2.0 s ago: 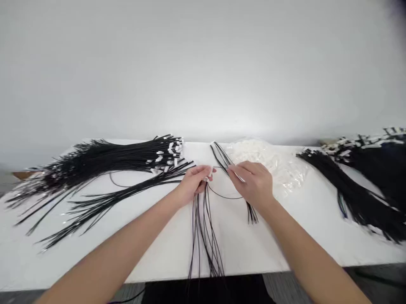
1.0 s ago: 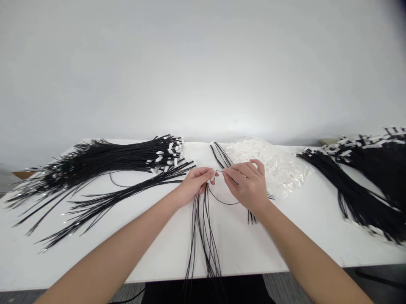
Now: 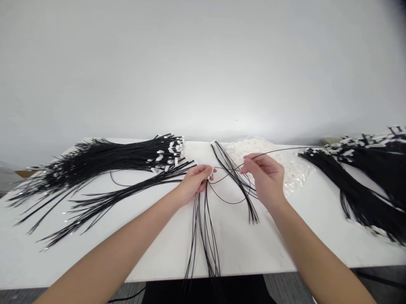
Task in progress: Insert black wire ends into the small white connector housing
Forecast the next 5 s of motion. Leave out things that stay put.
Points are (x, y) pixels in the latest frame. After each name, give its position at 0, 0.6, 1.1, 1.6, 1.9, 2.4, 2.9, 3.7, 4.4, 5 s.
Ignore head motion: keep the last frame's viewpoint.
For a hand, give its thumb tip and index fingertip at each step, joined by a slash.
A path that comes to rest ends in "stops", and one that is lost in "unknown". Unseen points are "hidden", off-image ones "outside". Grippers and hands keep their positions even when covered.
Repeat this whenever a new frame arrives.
right hand: (247, 162)/(246, 162) (274, 146)/(271, 146) (234, 172)/(231, 172) (235, 172)/(230, 173) (236, 174)/(231, 174) (239, 174)/(233, 175) (237, 175)/(232, 175) (232, 176)/(230, 176) (217, 193)/(216, 197) (211, 200)/(220, 200)

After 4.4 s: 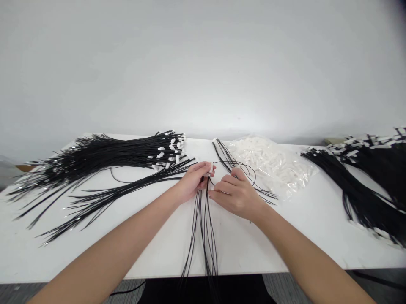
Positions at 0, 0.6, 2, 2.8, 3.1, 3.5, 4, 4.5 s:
right hand: (218, 191)/(217, 196) (212, 198)/(221, 199) (213, 203)/(213, 202) (211, 207)/(209, 205) (213, 198)/(209, 202) (216, 195)/(213, 200) (218, 191)/(209, 195) (218, 191)/(212, 195)

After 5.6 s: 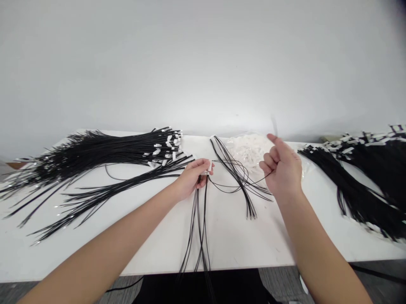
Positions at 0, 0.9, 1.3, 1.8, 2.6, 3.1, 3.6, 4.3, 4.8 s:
right hand: (280, 140)/(270, 138) (229, 169)/(225, 170) (231, 168)/(227, 172) (230, 170)/(225, 174) (225, 174)/(222, 167) (215, 185)/(209, 189) (218, 186)/(216, 187) (307, 136)/(292, 136) (230, 169)/(232, 171)

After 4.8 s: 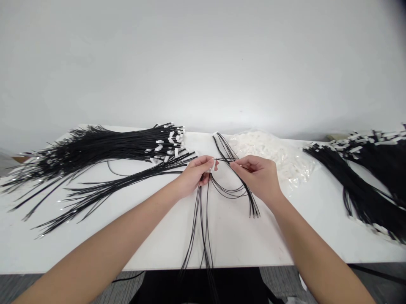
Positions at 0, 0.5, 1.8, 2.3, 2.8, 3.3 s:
right hand: (234, 166)/(236, 169) (237, 166)/(239, 170) (231, 171)/(228, 171) (223, 182)/(220, 186) (217, 187)/(213, 191) (233, 172)/(232, 171)

